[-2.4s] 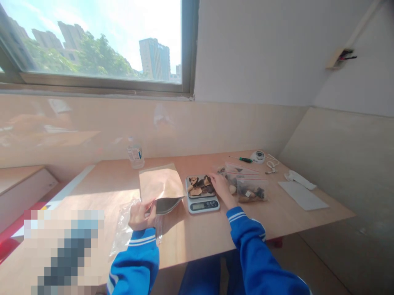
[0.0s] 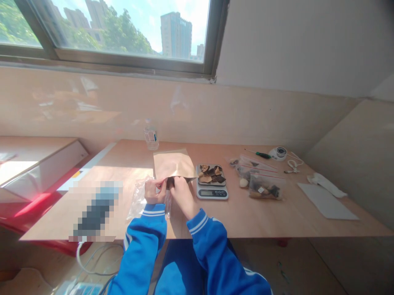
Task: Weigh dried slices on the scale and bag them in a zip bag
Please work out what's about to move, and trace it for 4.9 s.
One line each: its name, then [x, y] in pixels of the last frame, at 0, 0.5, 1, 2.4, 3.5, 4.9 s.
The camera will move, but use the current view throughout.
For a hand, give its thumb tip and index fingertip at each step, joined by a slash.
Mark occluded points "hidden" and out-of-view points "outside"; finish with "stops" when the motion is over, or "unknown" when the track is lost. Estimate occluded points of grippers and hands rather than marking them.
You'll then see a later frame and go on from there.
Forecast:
dark dried slice: hidden [228, 187] [239, 169] [244, 184] stops
right hand: [169, 183]/[165, 184] [217, 190]/[219, 180] [229, 174]/[229, 170] [225, 164]/[225, 165] [232, 171]/[227, 174] [225, 180]/[222, 176]

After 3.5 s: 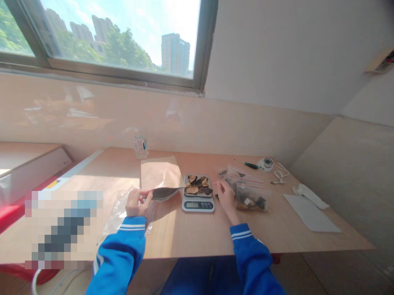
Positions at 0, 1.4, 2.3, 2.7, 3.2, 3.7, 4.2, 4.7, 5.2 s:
right hand: [218, 183]/[214, 186] [211, 191]/[209, 188] [201, 189]/[201, 190] [221, 187]/[219, 184] [221, 206]/[218, 202] [217, 195]/[216, 193] [221, 194]/[217, 193] [220, 200]/[216, 197] [224, 197]/[219, 195]

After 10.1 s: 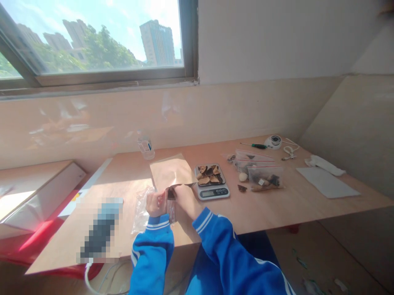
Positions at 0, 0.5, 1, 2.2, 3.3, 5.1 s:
brown kraft paper pouch: [172, 174] [172, 174] [172, 173] [172, 172] [173, 164] [174, 165]
dark dried slice: [242, 188] [242, 188] [242, 188] [242, 188] [235, 183] hidden
small tan dried slice: hidden [209, 190] [228, 179] [233, 166] hidden hidden
left hand: [165, 191]/[164, 193] [163, 187]/[162, 191] [164, 187]/[162, 191] [165, 187]/[164, 190] [161, 186]/[163, 182] unknown

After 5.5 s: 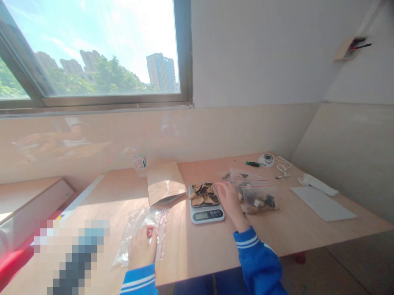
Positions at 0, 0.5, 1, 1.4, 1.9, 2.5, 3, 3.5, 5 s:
clear zip bag with red seal: hidden hidden [159, 224] [182, 224] [205, 240] [207, 241] [208, 242] [193, 243] [191, 249]
left hand: [153, 229]/[153, 232] [161, 227]/[156, 232] [167, 234]/[164, 234] [192, 249]/[189, 231] [196, 249]/[198, 249] [209, 254]/[202, 232] [200, 256]/[203, 248] [196, 250]/[195, 266] [159, 271]/[161, 287]
right hand: [219, 188]/[215, 187] [240, 224]/[236, 223] [208, 240]/[201, 233] [198, 239]/[189, 242] [211, 234]/[208, 243] [212, 240]/[203, 246] [207, 242]/[206, 245] [200, 256]/[194, 269] [215, 239]/[212, 245]

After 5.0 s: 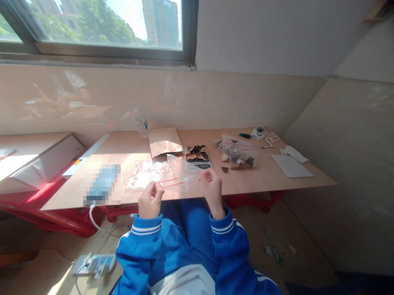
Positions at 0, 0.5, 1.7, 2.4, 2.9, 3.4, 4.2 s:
clear zip bag with red seal: [182, 176] [159, 178] [170, 158] [171, 156] [176, 159] [178, 162] [180, 163]
handful of dried slices: [197, 153] [197, 153] [193, 153] [194, 151] [194, 147] [178, 159] [178, 164]
left hand: [159, 184]/[160, 194] [151, 180]/[155, 190] [166, 163]/[168, 168] [170, 161]/[169, 167] [175, 157]/[170, 154] [172, 158]/[170, 157] [172, 158]/[169, 158]
right hand: [199, 172]/[197, 177] [224, 170]/[216, 174] [193, 153]/[197, 145] [194, 152]/[195, 151] [194, 139]/[191, 144] [176, 147]/[174, 155] [190, 151]/[189, 148]

